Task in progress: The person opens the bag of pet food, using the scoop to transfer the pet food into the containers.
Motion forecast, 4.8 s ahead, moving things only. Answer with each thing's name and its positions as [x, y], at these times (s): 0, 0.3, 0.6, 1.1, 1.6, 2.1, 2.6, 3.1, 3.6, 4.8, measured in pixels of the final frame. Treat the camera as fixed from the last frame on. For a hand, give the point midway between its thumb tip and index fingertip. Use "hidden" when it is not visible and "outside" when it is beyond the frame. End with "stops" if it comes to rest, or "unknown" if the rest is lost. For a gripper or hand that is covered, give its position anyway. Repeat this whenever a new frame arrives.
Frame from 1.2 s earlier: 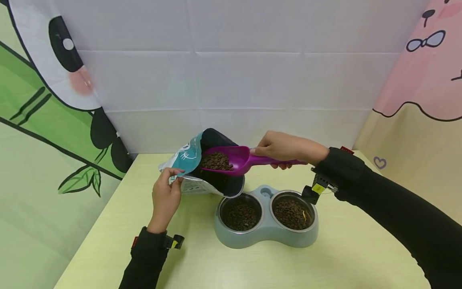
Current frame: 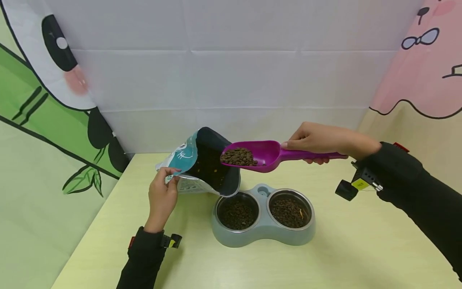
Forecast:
purple plastic scoop: [264, 156] [275, 157] [288, 159] [298, 169] [280, 193] [271, 199] [268, 198] [268, 198] [277, 199] [316, 197]
right hand: [278, 153] [289, 154] [303, 157] [311, 168] [288, 189] [279, 194] [274, 192] [276, 193] [286, 194] [325, 192]

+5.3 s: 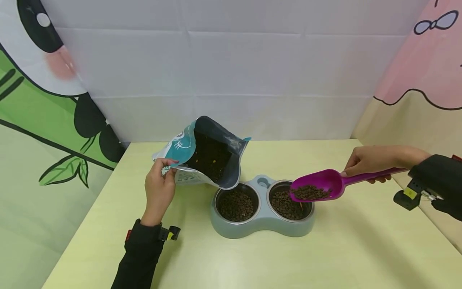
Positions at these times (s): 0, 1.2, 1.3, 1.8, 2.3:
purple plastic scoop: [330, 184] [326, 180] [327, 180] [326, 174] [323, 167]
left hand: [168, 166] [168, 166] [168, 166] [168, 165] [164, 156]

